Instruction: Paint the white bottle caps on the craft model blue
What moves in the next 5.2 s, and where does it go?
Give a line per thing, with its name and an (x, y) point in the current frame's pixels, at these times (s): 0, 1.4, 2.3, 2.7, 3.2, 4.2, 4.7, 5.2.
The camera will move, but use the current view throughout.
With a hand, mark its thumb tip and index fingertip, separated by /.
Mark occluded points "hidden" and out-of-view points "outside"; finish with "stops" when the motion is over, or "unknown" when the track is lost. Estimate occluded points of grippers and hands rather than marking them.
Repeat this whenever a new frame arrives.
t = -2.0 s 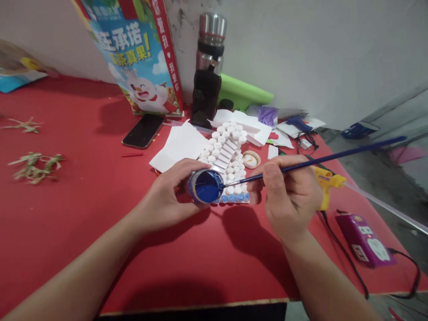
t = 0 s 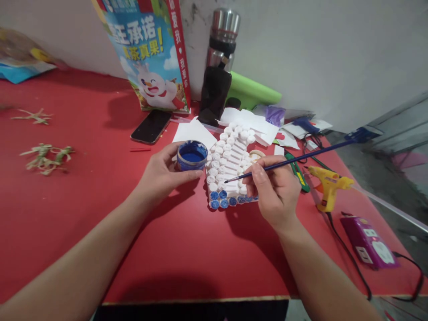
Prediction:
long blue paintbrush: (291, 161) (278, 165) (281, 161) (280, 162) (279, 165) (275, 165) stops
right hand: (253, 165)/(252, 173) (242, 172)/(244, 180) (248, 167)/(251, 176) (244, 169)/(247, 177) (241, 172)/(242, 179) (240, 173)/(244, 180) (239, 174)/(242, 180) (243, 171)/(246, 179)

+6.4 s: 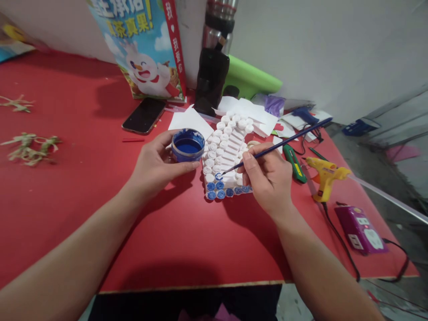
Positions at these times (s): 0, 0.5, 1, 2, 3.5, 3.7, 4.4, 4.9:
small jar of blue paint: (187, 146) (187, 146) (188, 147) (190, 149) (191, 149) (190, 149) (191, 148) (197, 157)
long blue paintbrush: (276, 146) (274, 147) (276, 148) (277, 148) (275, 150) (279, 148) (278, 151) (309, 158)
left hand: (207, 166)/(191, 138) (206, 165)/(191, 138) (209, 166)/(192, 139) (209, 168)/(194, 140) (209, 168)/(195, 140) (208, 169)/(194, 140) (209, 168)/(195, 140) (208, 174)/(203, 142)
right hand: (244, 153)/(248, 164) (241, 158)/(245, 167) (242, 157)/(245, 166) (241, 154)/(245, 165) (238, 159)/(242, 168) (241, 158)/(244, 167) (238, 161)/(241, 170) (257, 155)/(254, 163)

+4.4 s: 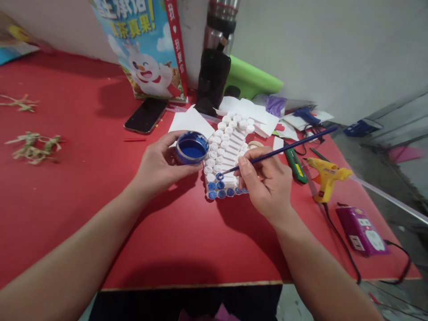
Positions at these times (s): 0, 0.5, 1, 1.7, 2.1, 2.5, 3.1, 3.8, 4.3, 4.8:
small jar of blue paint: (192, 148) (199, 157) (204, 165) (203, 164) (201, 160) (191, 147) stops
long blue paintbrush: (279, 151) (310, 158) (294, 160) (302, 156) (325, 156) (292, 150) (279, 152) stops
left hand: (210, 168)/(196, 139) (209, 173)/(204, 142) (212, 179)/(214, 152) (214, 179)/(212, 149) (214, 178)/(208, 147) (208, 169)/(194, 136) stops
right hand: (239, 161)/(242, 169) (258, 155)/(255, 163) (241, 164)/(241, 170) (249, 159)/(249, 166) (268, 151)/(264, 161) (249, 157)/(251, 168) (242, 161)/(243, 170) (243, 158)/(246, 168) stops

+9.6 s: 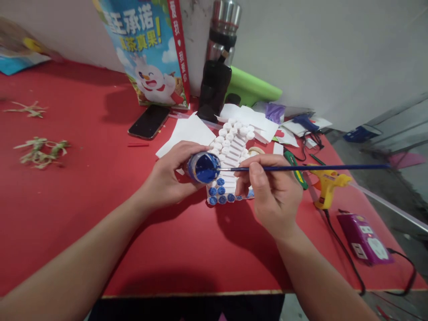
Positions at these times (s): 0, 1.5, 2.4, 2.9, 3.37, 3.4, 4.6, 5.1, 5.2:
small jar of blue paint: (204, 168) (203, 167) (191, 151) stops
long blue paintbrush: (301, 168) (317, 166) (268, 167) (270, 165) (271, 163) (272, 163) (268, 162) (270, 161) (274, 162)
left hand: (212, 182)/(212, 153) (210, 179)/(212, 152) (204, 170)/(193, 140) stops
right hand: (252, 165)/(246, 172) (260, 165)/(252, 172) (231, 174)/(228, 182) (233, 171)/(231, 181) (236, 168)/(233, 178) (236, 168)/(233, 178) (235, 169)/(233, 181) (237, 168)/(235, 178) (236, 168)/(235, 178)

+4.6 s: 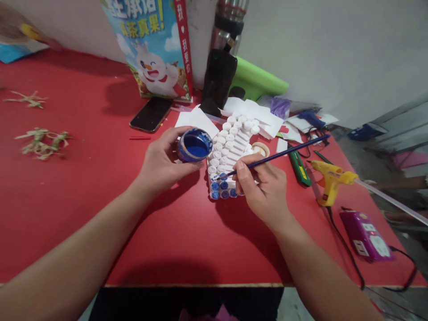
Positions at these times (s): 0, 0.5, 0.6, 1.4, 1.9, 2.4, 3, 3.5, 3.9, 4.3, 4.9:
long blue paintbrush: (274, 156) (276, 155) (280, 156) (272, 159) (275, 157) (279, 155) (273, 157) (278, 155) (271, 154) (276, 153) (290, 149)
left hand: (210, 165)/(197, 134) (210, 165)/(198, 135) (210, 165)/(198, 135) (210, 165)/(198, 135) (210, 165)/(198, 134) (211, 166)/(199, 135) (211, 165)/(198, 135) (213, 166)/(199, 135) (212, 165)/(199, 135) (211, 165)/(199, 135) (201, 160)/(190, 137)
right hand: (239, 163)/(237, 175) (241, 162)/(239, 173) (241, 162)/(239, 173) (233, 165)/(231, 175) (237, 163)/(234, 172) (240, 161)/(237, 170) (234, 163)/(232, 171) (235, 159)/(235, 169) (230, 158)/(234, 169) (235, 158)/(237, 169) (245, 155)/(247, 169)

